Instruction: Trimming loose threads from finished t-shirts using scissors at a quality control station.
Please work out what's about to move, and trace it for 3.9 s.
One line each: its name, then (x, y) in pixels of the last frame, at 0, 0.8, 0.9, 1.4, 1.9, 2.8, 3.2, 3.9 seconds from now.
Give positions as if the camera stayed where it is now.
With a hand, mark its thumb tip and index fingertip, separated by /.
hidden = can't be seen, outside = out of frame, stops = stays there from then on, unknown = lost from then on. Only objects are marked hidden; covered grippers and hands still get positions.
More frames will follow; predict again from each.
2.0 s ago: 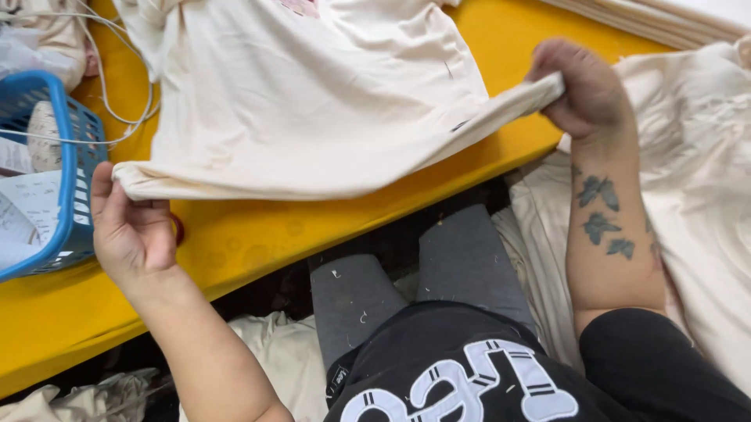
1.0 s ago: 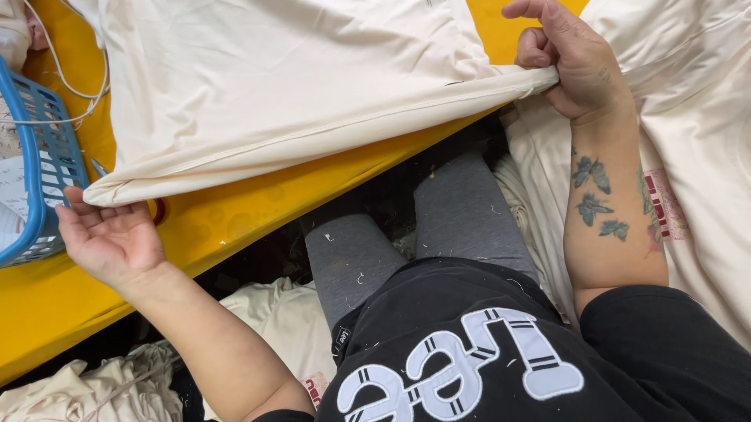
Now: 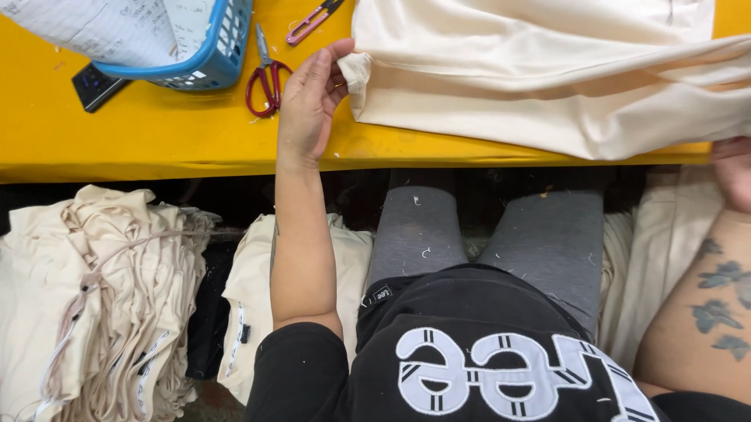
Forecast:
cream FUBU t-shirt: (534, 73) (498, 38) (499, 41) (501, 43) (500, 46) (489, 63) (500, 59) (497, 48)
pink thread snips with black blades: (315, 21) (315, 21) (315, 21) (315, 21) (315, 21) (325, 15) (432, 61) (497, 102)
left hand: (323, 55)/(350, 44) (502, 108)/(504, 98) (497, 109)/(500, 100) (507, 98)/(509, 89) (494, 98)/(494, 99) (320, 26)/(313, 7) (426, 80)/(429, 36) (493, 114)/(504, 73)

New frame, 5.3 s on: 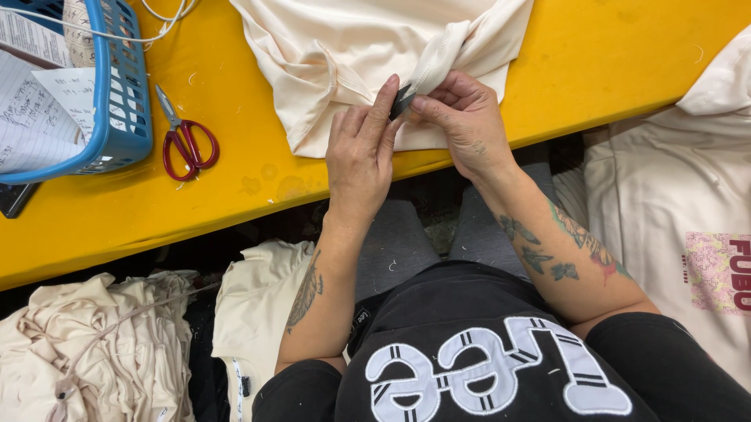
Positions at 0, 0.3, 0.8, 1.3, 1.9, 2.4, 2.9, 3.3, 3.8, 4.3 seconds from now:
pink thread snips with black blades: (398, 105) (399, 105) (394, 104) (396, 100) (389, 113) (385, 117) (380, 119) (387, 120) (385, 112) (397, 109)
left hand: (399, 120)/(391, 82) (400, 121)/(392, 82) (396, 121)/(391, 84) (395, 117)/(392, 81) (389, 114)/(399, 93) (380, 121)/(392, 99) (385, 120)/(381, 108) (388, 119)/(395, 105) (394, 125)/(382, 85) (397, 123)/(393, 89)

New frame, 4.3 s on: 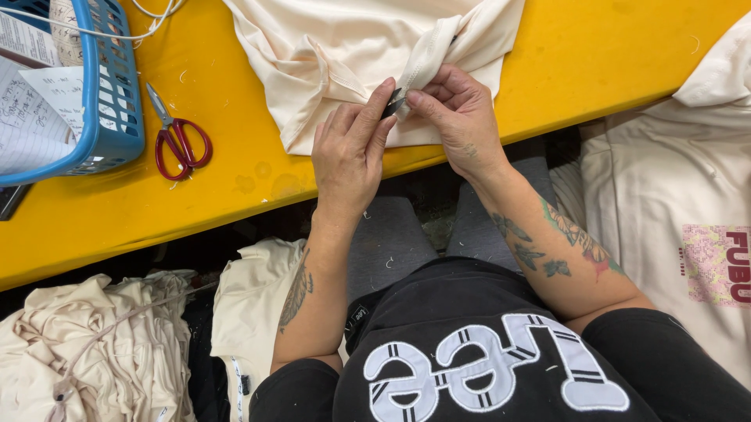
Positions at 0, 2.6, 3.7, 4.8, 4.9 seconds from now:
cream FUBU t-shirt: (370, 53) (442, 125) (463, 114) (473, 128) (475, 128)
pink thread snips with black blades: (391, 105) (185, 107) (281, 93) (344, 152) (354, 151)
left hand: (392, 120)/(388, 85) (198, 105)/(192, 106) (300, 87)/(297, 75) (345, 154)/(345, 125) (357, 152)/(359, 123)
right hand: (407, 96)/(409, 75) outside (377, 114)/(389, 88) (389, 129)/(386, 125) (392, 129)/(386, 125)

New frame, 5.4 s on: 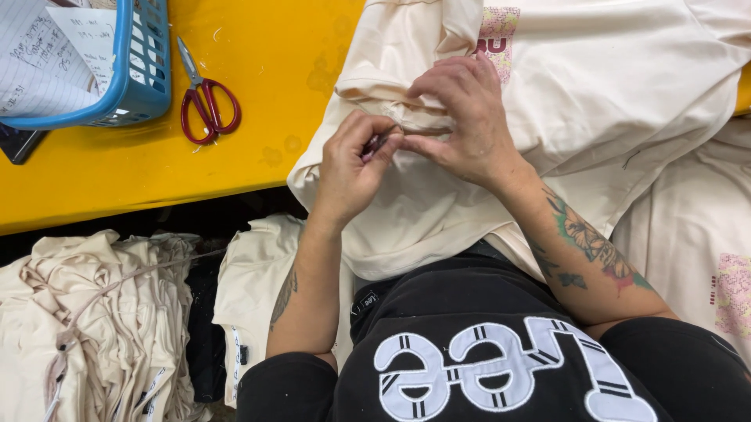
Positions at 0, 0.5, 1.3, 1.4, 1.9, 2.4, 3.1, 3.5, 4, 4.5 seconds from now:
cream FUBU t-shirt: (526, 123) (517, 123) (520, 124) (521, 124) (533, 123) (497, 146) (479, 141) (476, 142) (492, 145) (492, 141)
pink thread snips with black blades: (378, 141) (370, 142) (346, 119) (336, 112) (300, 78) (293, 70) (334, 134) (342, 147) (313, 88) (312, 93)
left hand: (399, 137)/(396, 136) (376, 151)/(365, 131) (357, 131)/(343, 107) (361, 120)/(335, 90) (329, 74)/(320, 70) (329, 68)/(325, 48) (333, 143)/(331, 113) (337, 156)/(350, 124) (343, 85)/(342, 87) (341, 88)/(343, 90)
right hand: (395, 136)/(413, 103) (414, 110)/(421, 120) (397, 141)/(414, 118) (398, 134)/(412, 119) (431, 119)/(438, 90) (498, 50)/(507, 42) (487, 152)/(481, 133) (474, 153)/(474, 147) (507, 87)/(497, 73) (511, 97)/(506, 65)

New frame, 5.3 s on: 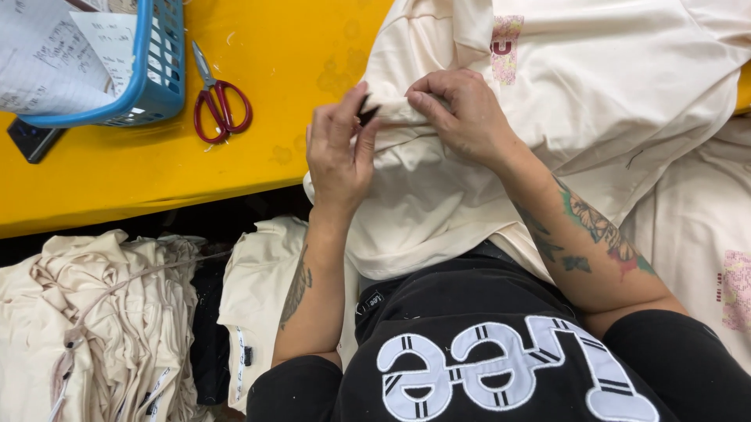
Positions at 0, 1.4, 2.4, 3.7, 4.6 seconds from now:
cream FUBU t-shirt: (522, 123) (523, 126) (526, 126) (488, 142) (479, 152)
pink thread snips with black blades: (364, 114) (393, 131) (388, 125) (455, 124) (451, 122)
left hand: (373, 121)/(356, 87) (403, 140)/(388, 123) (394, 132)/(383, 116) (477, 103)/(478, 62) (486, 109)/(488, 106)
right hand: (408, 95)/(412, 106) (410, 96)/(412, 110) (411, 91)/(417, 110) (574, 45)/(574, 60) (524, 126)/(532, 90)

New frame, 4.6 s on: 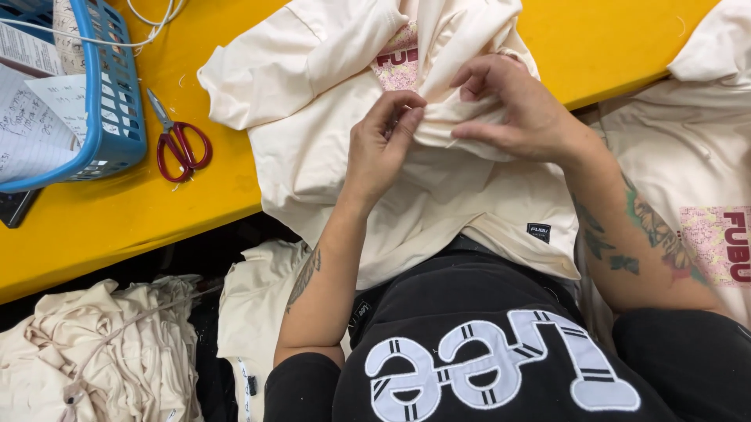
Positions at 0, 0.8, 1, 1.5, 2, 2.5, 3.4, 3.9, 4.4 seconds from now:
cream FUBU t-shirt: (422, 152) (427, 150) (428, 149) (412, 123) (411, 123) (409, 123) (423, 149) (423, 122) (431, 117)
pink thread snips with black blades: (388, 129) (391, 112) (390, 114) (423, 158) (452, 146) (436, 140) (400, 121) (258, 109) outside
left hand: (418, 112)/(420, 108) (417, 106)/(419, 122) (416, 108)/(420, 120) (448, 175)/(434, 142) (455, 157)/(448, 132) (441, 152)/(434, 128) (421, 134)/(403, 107) (263, 103)/(258, 108) (377, 6)/outside
right hand: (461, 121)/(461, 87) (464, 84)/(479, 110) (462, 93)/(471, 108) (490, 121)/(492, 135) (459, 125)/(488, 139) (462, 126)/(492, 141) (495, 156)/(519, 127) outside outside

